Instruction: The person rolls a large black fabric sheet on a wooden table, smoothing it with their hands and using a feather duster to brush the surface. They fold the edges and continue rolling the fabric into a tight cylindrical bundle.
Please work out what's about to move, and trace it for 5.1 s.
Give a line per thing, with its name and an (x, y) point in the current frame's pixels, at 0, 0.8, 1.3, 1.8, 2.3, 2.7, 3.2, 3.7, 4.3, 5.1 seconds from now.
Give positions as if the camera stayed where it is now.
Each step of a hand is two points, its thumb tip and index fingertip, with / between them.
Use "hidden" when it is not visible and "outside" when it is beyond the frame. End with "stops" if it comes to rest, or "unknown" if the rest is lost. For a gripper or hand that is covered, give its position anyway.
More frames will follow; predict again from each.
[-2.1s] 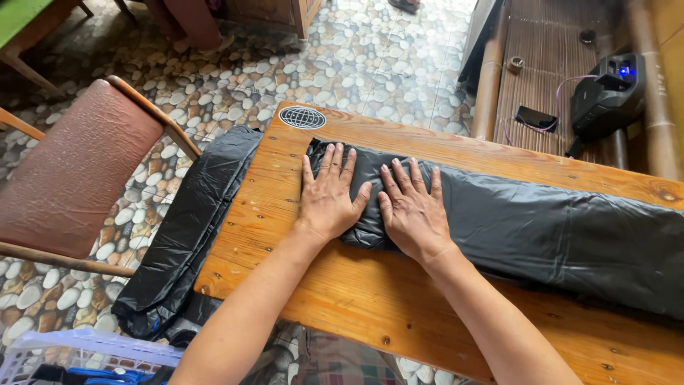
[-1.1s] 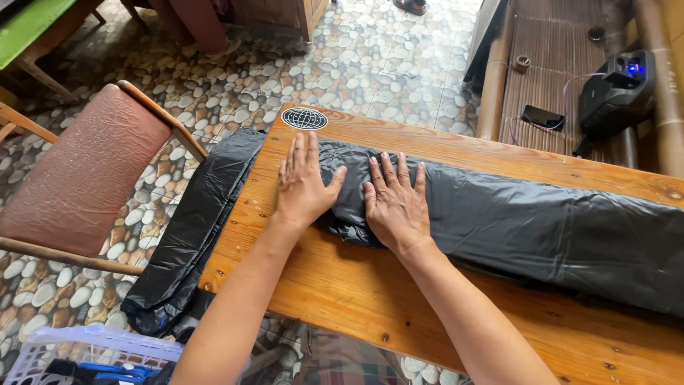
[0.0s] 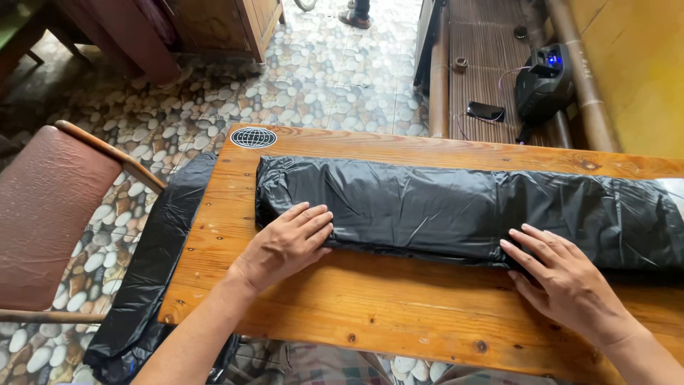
left hand: (329, 245)/(330, 227) (329, 243)/(329, 234) (333, 229)/(316, 194) (329, 229)/(311, 190) (296, 173)/(257, 153) (332, 186)/(321, 162) (312, 186)/(296, 161) (289, 179)/(263, 159) (285, 169)/(261, 168) (316, 204)/(290, 184)
right hand: (513, 272)/(503, 243) (379, 227)/(374, 197) (350, 228)/(351, 195) (322, 199)/(327, 170) (321, 201)/(326, 175) (326, 203)/(326, 175) (319, 190)/(327, 172) (312, 193)/(319, 170) stops

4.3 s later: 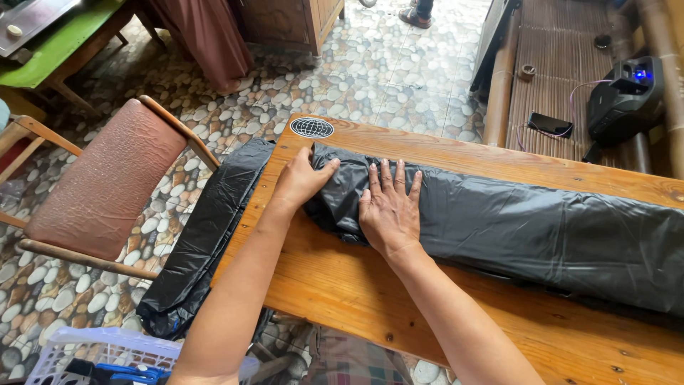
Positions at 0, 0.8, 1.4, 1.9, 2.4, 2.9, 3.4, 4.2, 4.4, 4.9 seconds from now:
left hand: (339, 163)/(314, 159) (368, 201)/(345, 178) (357, 201)/(346, 164) (366, 203)/(362, 158) (374, 209)/(384, 164) (381, 214)/(399, 175) (385, 234)/(368, 176) (366, 223)/(380, 189) (366, 225)/(379, 190) (382, 148)/(391, 139)
right hand: (365, 193)/(373, 167) (364, 194)/(371, 167) (365, 195)/(374, 168) (367, 198)/(370, 167) (372, 205)/(372, 168) (422, 164)/(420, 153) (413, 172)/(421, 158) (403, 205)/(397, 176) (410, 207)/(400, 186) (414, 206)/(403, 189)

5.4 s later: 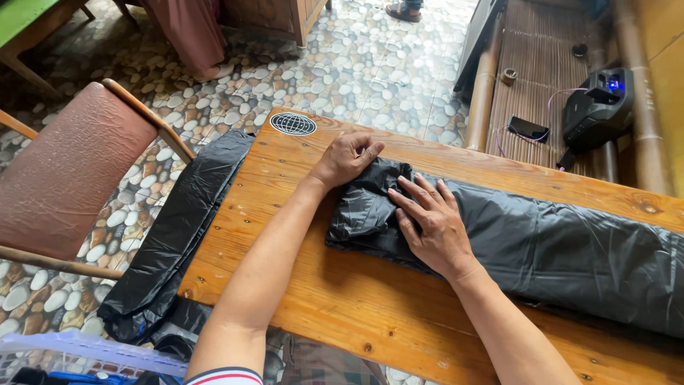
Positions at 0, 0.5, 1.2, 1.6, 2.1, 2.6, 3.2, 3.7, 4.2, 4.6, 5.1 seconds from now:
left hand: (384, 145)/(371, 156) (387, 154)/(371, 158) (408, 207)/(399, 178) (407, 213)/(398, 178) (370, 197)/(352, 172) (372, 209)/(345, 197) (387, 213)/(365, 208) (376, 213)/(356, 206) (375, 222)/(360, 190) (393, 228)/(393, 194) (371, 221)/(357, 192)
right hand: (398, 211)/(387, 191) (396, 211)/(390, 191) (413, 205)/(405, 187) (407, 218)/(398, 190) (403, 224)/(394, 198) (403, 223)/(394, 197) (403, 223)/(394, 196) (418, 216)/(417, 184) (401, 228)/(395, 194) (400, 235)/(390, 205) (397, 234)/(398, 195)

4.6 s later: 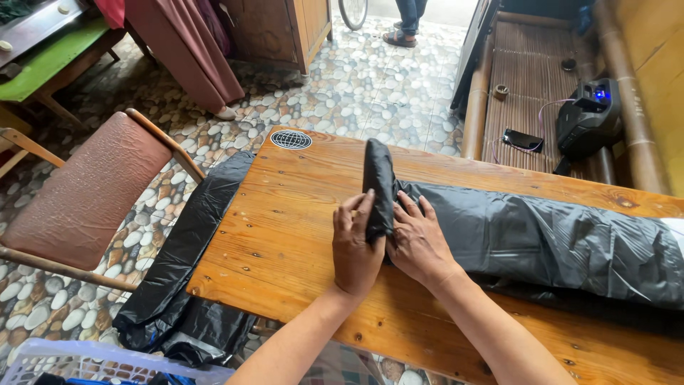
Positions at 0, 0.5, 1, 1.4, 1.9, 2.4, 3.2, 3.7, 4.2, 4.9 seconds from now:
long folded black fabric sheet with a silver stripe: (495, 234) (489, 237) (486, 242) (481, 242) (480, 244) (471, 240) (459, 236) (482, 244) (462, 243) (463, 240)
left hand: (378, 224)/(374, 191) (357, 218)/(343, 192) (312, 209)/(329, 231) (287, 213)/(238, 190) (321, 248)/(335, 222) (319, 235)/(329, 220) (308, 217)/(323, 212) (344, 184)/(337, 184) (354, 177)/(346, 178) (407, 186)/(392, 179)
right hand: (387, 233)/(377, 206) (383, 231)/(382, 195) (380, 275)/(382, 225) (379, 274)/(380, 230) (379, 276)/(381, 230) (500, 294)/(491, 240) (661, 291)/(656, 261) (639, 247)/(669, 233) (632, 215)/(637, 225) outside

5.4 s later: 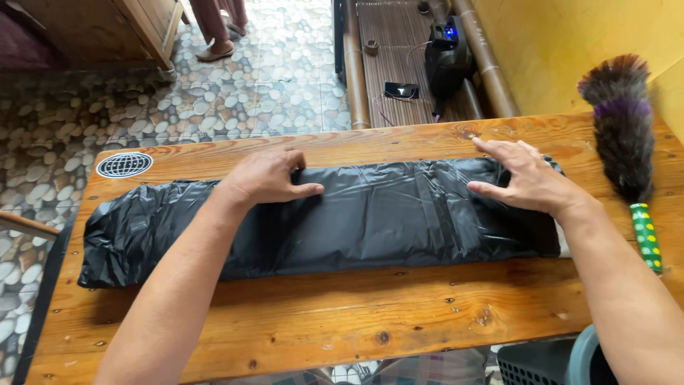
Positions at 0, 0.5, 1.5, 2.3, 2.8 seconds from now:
long folded black fabric sheet with a silver stripe: (342, 218) (338, 223) (344, 229) (341, 233) (333, 231)
left hand: (321, 190)/(299, 173) (273, 203)/(242, 184) (225, 178)/(205, 194) (226, 174)/(216, 191) (203, 181)/(194, 196)
right hand: (474, 189)/(476, 141) (444, 188)/(457, 166) (461, 163)/(473, 169) (252, 186)/(283, 193) (255, 187)/(284, 185)

